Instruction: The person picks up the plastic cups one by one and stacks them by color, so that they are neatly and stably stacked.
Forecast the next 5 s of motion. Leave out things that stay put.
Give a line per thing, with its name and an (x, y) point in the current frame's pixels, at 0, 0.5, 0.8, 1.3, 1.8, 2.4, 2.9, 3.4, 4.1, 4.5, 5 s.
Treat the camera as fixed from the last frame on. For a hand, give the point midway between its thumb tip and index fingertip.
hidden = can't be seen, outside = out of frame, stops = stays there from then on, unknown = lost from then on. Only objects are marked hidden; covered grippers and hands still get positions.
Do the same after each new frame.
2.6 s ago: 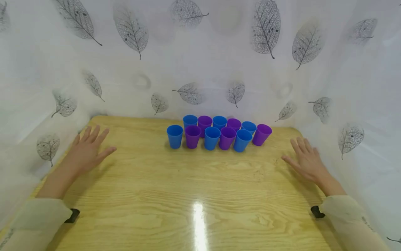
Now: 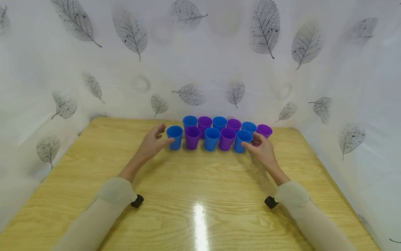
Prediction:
blue plastic cup: (175, 137) (175, 137) (175, 138) (174, 141) (171, 147) (171, 155) (170, 163) (171, 163) (172, 163) stops
blue plastic cup: (242, 141) (243, 141) (243, 142) (243, 146) (246, 151) (246, 157) (246, 161) (236, 159) (215, 155) (202, 150) (186, 143)
left hand: (169, 131) (173, 131) (175, 131) (175, 136) (171, 143) (171, 151) (171, 159) (171, 159) unknown
right hand: (248, 139) (245, 138) (245, 138) (245, 143) (247, 146) (247, 152) (246, 155) (235, 154) (214, 151) (202, 144) (185, 137)

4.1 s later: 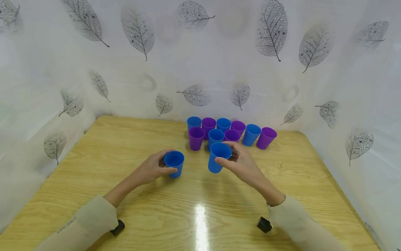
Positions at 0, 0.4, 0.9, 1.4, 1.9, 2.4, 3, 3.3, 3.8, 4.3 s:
blue plastic cup: (219, 157) (206, 151) (191, 144) (179, 148) (178, 158) stops
right hand: (218, 152) (206, 145) (190, 138) (178, 143) (189, 144) (225, 147) (268, 140) (272, 135) (264, 128) (255, 128)

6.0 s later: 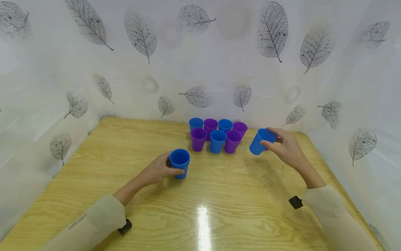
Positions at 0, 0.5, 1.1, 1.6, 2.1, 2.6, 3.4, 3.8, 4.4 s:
blue plastic cup: (262, 142) (261, 158) (247, 161) (225, 154) (203, 144) (185, 142) (180, 155) stops
right hand: (265, 136) (262, 153) (246, 154) (223, 147) (201, 136) (181, 136) (199, 140) (215, 138) (229, 135)

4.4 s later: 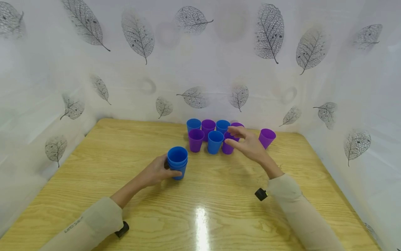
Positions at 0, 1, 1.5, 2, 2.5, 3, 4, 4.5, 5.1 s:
blue plastic cup: (215, 142) (215, 142) (215, 142) (214, 143) (216, 145) (219, 151) (216, 166) (206, 164) (200, 153)
right hand: (226, 136) (217, 135) (215, 137) (215, 140) (216, 141) (219, 146) (214, 160) (204, 157) (198, 144)

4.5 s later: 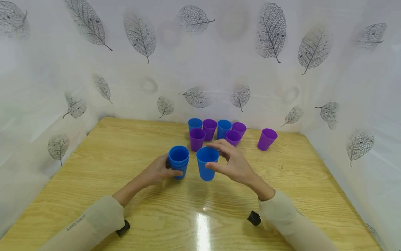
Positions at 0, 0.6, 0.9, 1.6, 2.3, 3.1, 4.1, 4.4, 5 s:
blue plastic cup: (207, 163) (202, 152) (200, 144) (185, 138) (178, 144) (178, 152) stops
right hand: (205, 156) (199, 144) (198, 136) (184, 130) (177, 137) (210, 136) (237, 130) (237, 128) (233, 122)

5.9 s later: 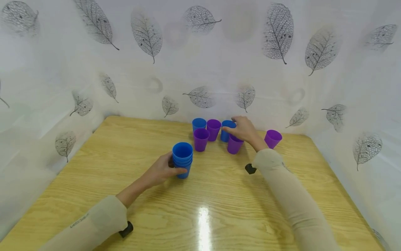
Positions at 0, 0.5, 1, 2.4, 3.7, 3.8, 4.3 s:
blue plastic cup: (227, 130) (226, 130) (228, 121) (238, 140) (202, 150) (198, 148) (189, 137)
right hand: (227, 123) (227, 124) (229, 115) (238, 133) (201, 141) (199, 139) (187, 127)

